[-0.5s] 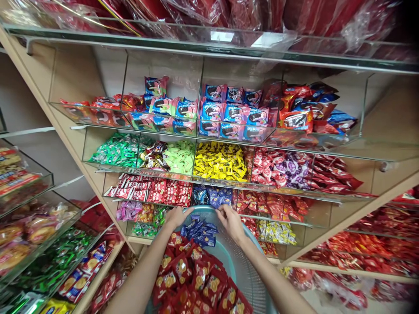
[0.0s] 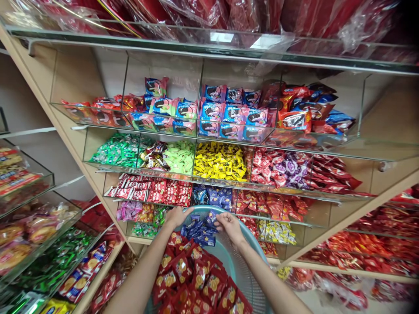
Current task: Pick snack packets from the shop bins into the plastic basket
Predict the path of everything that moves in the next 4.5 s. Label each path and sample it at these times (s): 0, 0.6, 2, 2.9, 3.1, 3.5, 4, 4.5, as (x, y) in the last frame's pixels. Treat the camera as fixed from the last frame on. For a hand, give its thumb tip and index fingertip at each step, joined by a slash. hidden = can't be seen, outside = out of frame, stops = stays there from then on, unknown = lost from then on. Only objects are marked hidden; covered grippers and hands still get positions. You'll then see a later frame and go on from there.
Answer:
small blue snack packet: hidden hidden hidden (216, 192) (213, 197) (202, 219) (194, 231) hidden
right hand: (217, 216)/(219, 218) (219, 223)/(221, 224) (210, 235)/(214, 221) (216, 195)/(214, 192) (216, 196)/(214, 194) (207, 216)/(208, 218) (195, 231)/(198, 233) (206, 216)/(204, 221)

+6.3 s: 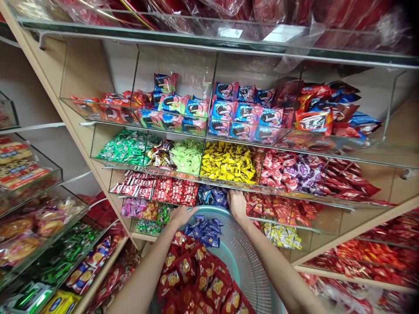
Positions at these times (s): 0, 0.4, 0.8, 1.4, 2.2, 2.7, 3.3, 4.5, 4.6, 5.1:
small blue snack packet: (228, 194) (218, 203) (212, 225) (212, 235) hidden hidden hidden hidden hidden hidden
small blue snack packet: hidden hidden hidden hidden (226, 200) (227, 201) (213, 220) hidden hidden hidden
right hand: (229, 193)/(229, 193) (225, 206)/(223, 209) (218, 228)/(219, 232) (216, 241)/(216, 244) (225, 203)/(230, 204) (227, 202)/(228, 205) (220, 219)/(221, 223) (217, 220)/(218, 223) (226, 208)/(225, 211) (230, 201)/(231, 197)

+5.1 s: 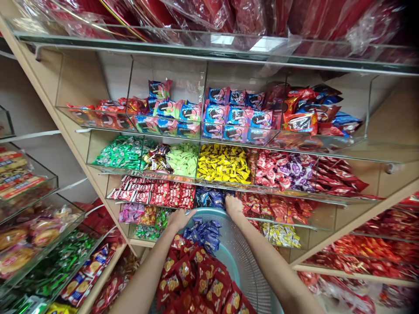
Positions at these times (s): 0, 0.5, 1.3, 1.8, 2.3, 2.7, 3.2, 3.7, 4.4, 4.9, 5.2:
small blue snack packet: hidden (227, 196) (215, 219) (211, 232) hidden hidden hidden hidden hidden hidden hidden
small blue snack packet: hidden hidden hidden hidden hidden hidden (222, 200) (221, 200) (215, 220) (204, 234) hidden
right hand: (228, 203)/(228, 199) (230, 202)/(227, 202) (222, 216)/(221, 220) (215, 232)/(216, 235) (214, 230)/(216, 235) (223, 198)/(224, 203) (225, 197)/(225, 198) (226, 197)/(226, 197) (219, 225)/(221, 227) (208, 233)/(210, 235) (215, 212)/(219, 220)

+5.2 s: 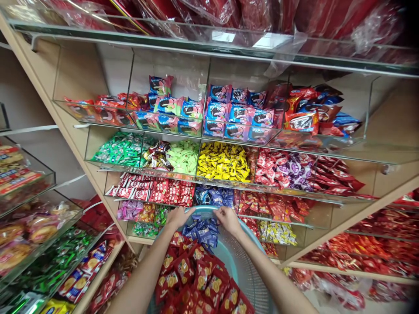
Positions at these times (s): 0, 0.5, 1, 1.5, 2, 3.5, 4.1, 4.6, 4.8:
small blue snack packet: hidden (214, 198) (216, 201) (204, 219) (193, 226) hidden hidden hidden hidden
small blue snack packet: hidden hidden hidden hidden hidden (218, 198) (198, 223) hidden hidden
right hand: (214, 210)/(218, 218) (213, 194)/(215, 196) (217, 198)/(218, 201) (209, 218)/(211, 222) (194, 222)/(200, 227) (223, 196)/(223, 200) (201, 217)/(203, 222) (211, 204)/(213, 214) (215, 197)/(217, 198)

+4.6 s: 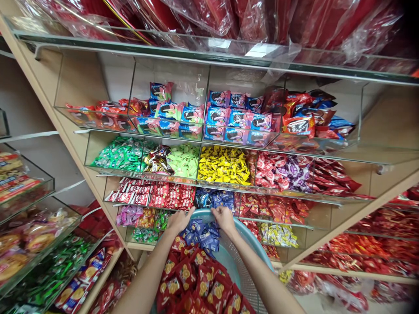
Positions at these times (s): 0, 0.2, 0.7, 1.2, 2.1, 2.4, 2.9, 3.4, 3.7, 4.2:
small blue snack packet: hidden hidden (214, 198) (216, 203) (215, 222) (214, 221) (212, 222) (207, 225) hidden hidden
right hand: (212, 207)/(215, 217) (216, 200)/(218, 201) (215, 200)/(218, 201) (219, 205)/(218, 206) (219, 220)/(216, 221) (219, 218)/(216, 219) (216, 219)/(217, 221) (210, 221)/(211, 224) (213, 225)/(213, 226) (215, 231)/(215, 233)

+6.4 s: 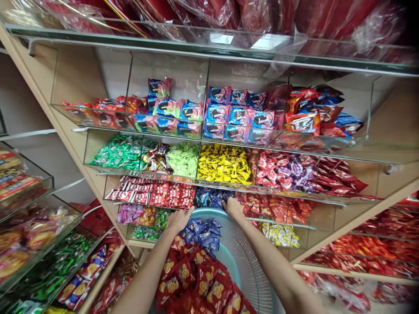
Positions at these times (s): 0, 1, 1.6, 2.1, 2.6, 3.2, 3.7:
small blue snack packet: (223, 201) (214, 232) (210, 230) hidden hidden hidden hidden
small blue snack packet: hidden hidden hidden (208, 221) (211, 221) (214, 230) (208, 231)
right hand: (223, 202)/(227, 202) (217, 227)/(225, 232) (213, 222)/(217, 231) (210, 216)/(213, 222) (216, 219)/(220, 227) (219, 226)/(224, 236) (214, 225)/(217, 237)

